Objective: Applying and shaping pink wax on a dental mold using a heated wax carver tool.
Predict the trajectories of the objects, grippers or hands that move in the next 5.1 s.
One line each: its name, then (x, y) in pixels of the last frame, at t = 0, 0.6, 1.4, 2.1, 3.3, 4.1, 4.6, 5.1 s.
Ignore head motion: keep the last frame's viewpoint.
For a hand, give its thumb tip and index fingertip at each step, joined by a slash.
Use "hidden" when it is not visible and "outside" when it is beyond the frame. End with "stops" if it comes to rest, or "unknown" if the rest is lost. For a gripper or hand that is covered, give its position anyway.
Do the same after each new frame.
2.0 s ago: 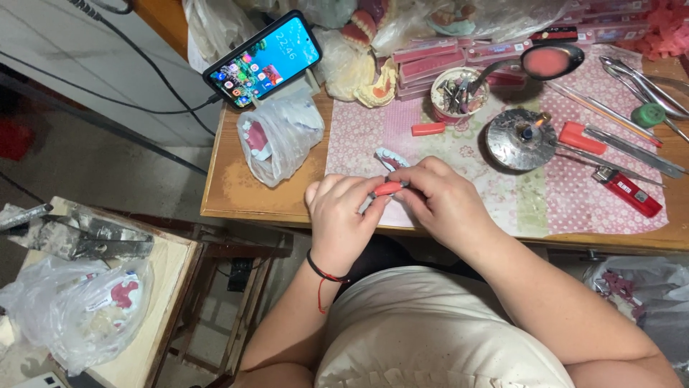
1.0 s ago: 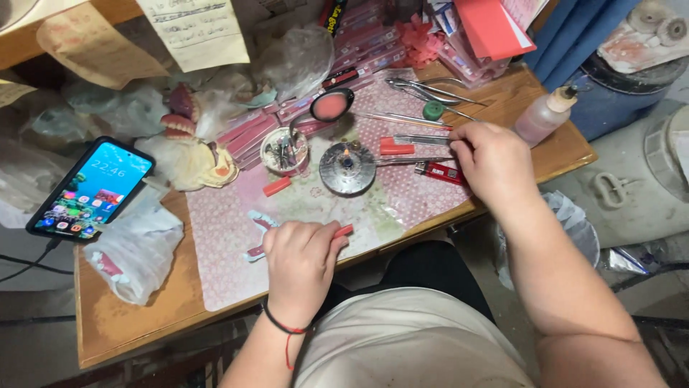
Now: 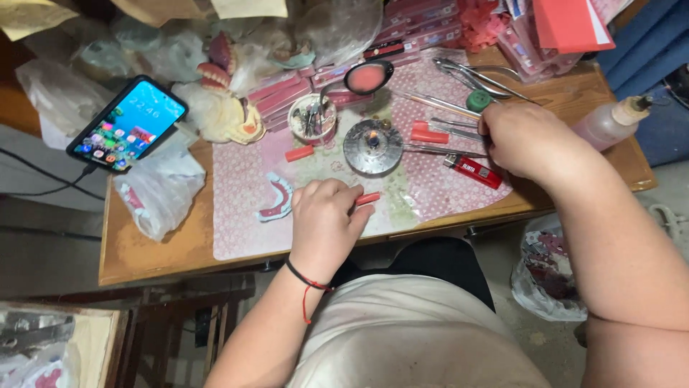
pink wax roll: (367, 198) (371, 190) (376, 195) (376, 195) (308, 216) (255, 152) hidden hidden
flat steel wax knife: (454, 130) (465, 130) (386, 204) (384, 203) hidden hidden (499, 147) (499, 147)
round metal alcohol burner: (372, 148) (372, 148) (372, 148) (372, 148) (372, 148) (372, 148) (371, 150) (373, 129)
left hand: (371, 209)/(364, 194) (369, 191)/(361, 199) (373, 201)/(369, 199) (373, 199)/(368, 201) (310, 213)/(310, 217) (261, 151)/(266, 129) (320, 152)/(311, 96) (314, 154)/(312, 107)
right hand: (499, 145)/(489, 137) (509, 150)/(501, 133) (418, 230)/(396, 210) (416, 234)/(399, 215) (461, 161)/(441, 158) (372, 65)/(363, 55) (359, 183)/(384, 121) (359, 154)/(393, 108)

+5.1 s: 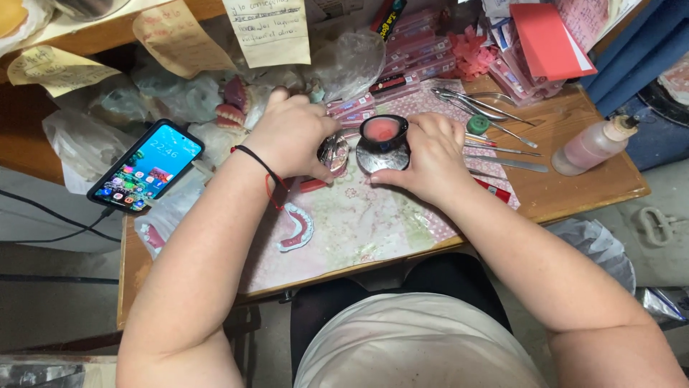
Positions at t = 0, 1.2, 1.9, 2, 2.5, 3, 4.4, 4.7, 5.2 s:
pink wax roll: hidden (383, 222) (237, 238) (254, 245) (332, 241) hidden (389, 231) (394, 236) (384, 238)
left hand: (330, 183)/(326, 139) (373, 215)/(370, 214) (245, 245)/(242, 232) (264, 248)/(259, 240) (332, 245)/(331, 229) (382, 237)/(383, 228) (395, 235)/(387, 231) (389, 241)/(389, 235) (388, 241)/(385, 227)
right hand: (373, 180)/(401, 134) (389, 230)/(385, 225) (422, 173)/(421, 173) (385, 213)/(387, 208) (342, 239)/(336, 241) (379, 236)/(381, 241) (396, 231)/(393, 237) (402, 237)/(398, 238) (444, 186)/(446, 186)

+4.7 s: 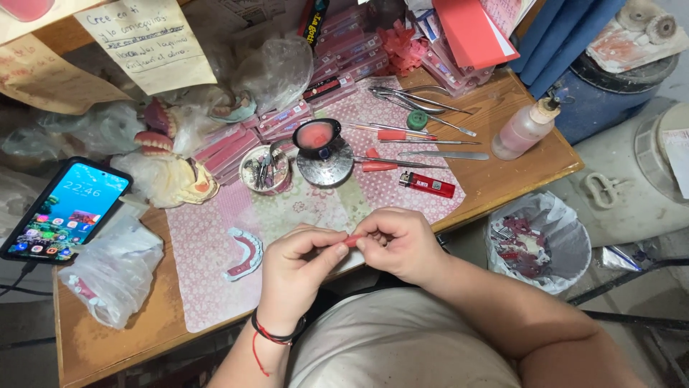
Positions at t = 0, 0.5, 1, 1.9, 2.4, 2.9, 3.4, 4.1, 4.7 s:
pink wax roll: (351, 240) (338, 245) (325, 245) (335, 264) (320, 246) (315, 242) (322, 246) (319, 241) (326, 152)
slim metal wax carver: (399, 129) (399, 129) (399, 129) (356, 121) (391, 49) (385, 228) (393, 229) (385, 232) (379, 168)
left hand: (345, 247)/(345, 240) (343, 248)/(338, 233) (330, 248)/(324, 230) (343, 267)/(336, 257) (326, 251)/(323, 239) (330, 243)/(320, 227) (329, 246)/(325, 234) (322, 242)/(323, 231) (300, 273)/(294, 260)
right hand: (359, 240)/(356, 241) (395, 182)/(398, 182) (406, 117)/(390, 117) (368, 136)/(384, 123) (397, 55)/(412, 49) (372, 235)/(374, 224) (376, 233)/(386, 226) (352, 241)/(358, 232) (363, 166)/(357, 155)

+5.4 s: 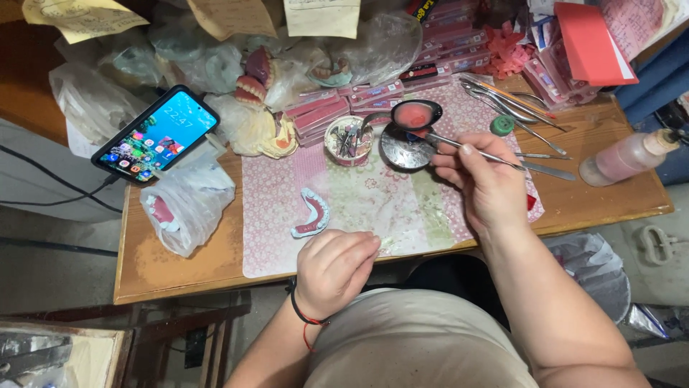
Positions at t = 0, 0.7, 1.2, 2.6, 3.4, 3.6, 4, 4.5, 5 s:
pink wax roll: (419, 133) (423, 132) (396, 167) (343, 204) (375, 221) (363, 224) (333, 235) (281, 220) (299, 231)
slim metal wax carver: (476, 152) (479, 153) (458, 176) (506, 196) (461, 191) stops
left hand: (372, 253)/(380, 241) (374, 254)/(382, 242) (370, 244)/(376, 236) (346, 213)/(338, 201) (374, 229)/(372, 213) (364, 230)/(362, 216) (333, 235)/(331, 230) (282, 225)/(275, 216) (301, 244)/(290, 222)
right hand: (462, 146)/(461, 140) (464, 154)/(465, 145) (454, 180)/(446, 170) (493, 197)/(483, 196) (379, 227)/(374, 212) (366, 227)/(361, 218) (333, 237)/(329, 230) (289, 218)/(286, 208) (307, 232)/(304, 221)

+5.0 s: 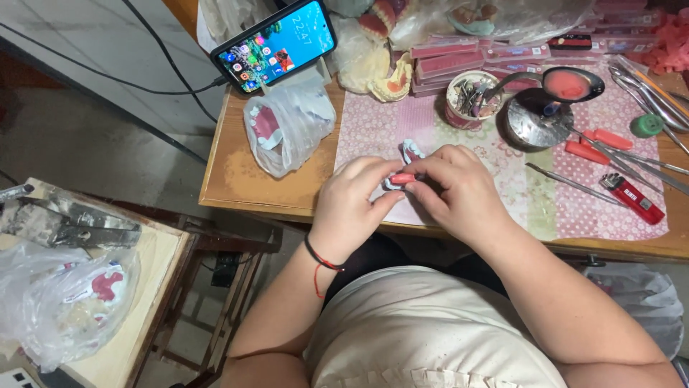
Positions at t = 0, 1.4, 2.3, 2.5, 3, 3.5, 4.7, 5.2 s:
pink wax roll: (403, 179) (401, 183) (403, 183) (402, 183) (402, 188) (423, 194) (340, 185) (449, 154)
pale blue dental mold with pink base: (409, 162) (409, 162) (409, 162) (409, 162) (409, 171) (430, 176) (330, 167) (441, 140)
left hand: (401, 192)/(400, 166) (397, 187)/(397, 183) (406, 188)/(402, 181) (406, 188)/(402, 182) (406, 195)/(400, 186) (433, 222)/(400, 149) (350, 212)/(306, 135) (464, 185)/(440, 109)
right hand: (407, 183)/(407, 171) (413, 183)/(410, 180) (405, 188)/(408, 179) (407, 187)/(409, 179) (421, 198)/(424, 145) (440, 205)/(456, 139) (490, 223)/(501, 205) outside

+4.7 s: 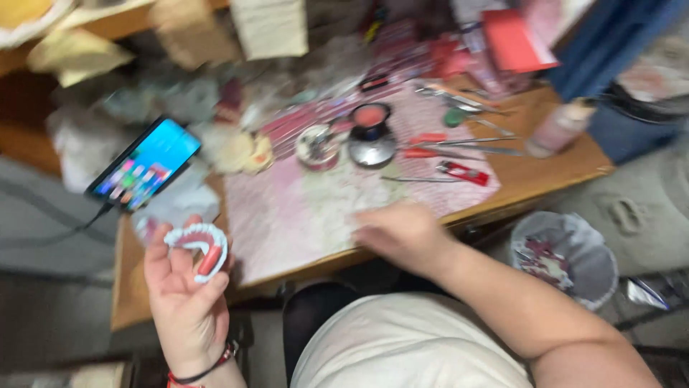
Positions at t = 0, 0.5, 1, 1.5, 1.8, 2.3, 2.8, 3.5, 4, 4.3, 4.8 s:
pink wax roll: (210, 260) (289, 201) (298, 193) (295, 192) (292, 192) (283, 194) (280, 193) (272, 194) (275, 196) (273, 195) (269, 200)
pale blue dental mold with pink base: (205, 248) (290, 191) (299, 188) (297, 188) (294, 188) (286, 188) (284, 187) (268, 189) (258, 191) (257, 192) (251, 195)
plastic torch bottle with pink liquid: (560, 127) (530, 137) (333, 218) (325, 218) (323, 216) (306, 218) (312, 205) (316, 197) (303, 211) (298, 219) (303, 212)
left hand: (224, 278)/(166, 232) (307, 220)/(271, 171) (308, 207)/(279, 168) (302, 205)/(283, 168) (299, 206)/(279, 169) (293, 207)/(273, 168) (289, 210)/(275, 171) (284, 207)/(241, 176) (288, 206)/(222, 192) (282, 204)/(223, 194) (286, 209)/(217, 195)
right hand: (358, 238)/(357, 221) (508, 146)/(553, 128) (338, 243)/(343, 194) (334, 236)/(338, 195) (333, 231)/(334, 190) (319, 235)/(317, 189) (328, 226)/(327, 175) (332, 216)/(331, 165) (323, 234)/(318, 183) (314, 238)/(309, 192) (322, 230)/(320, 182)

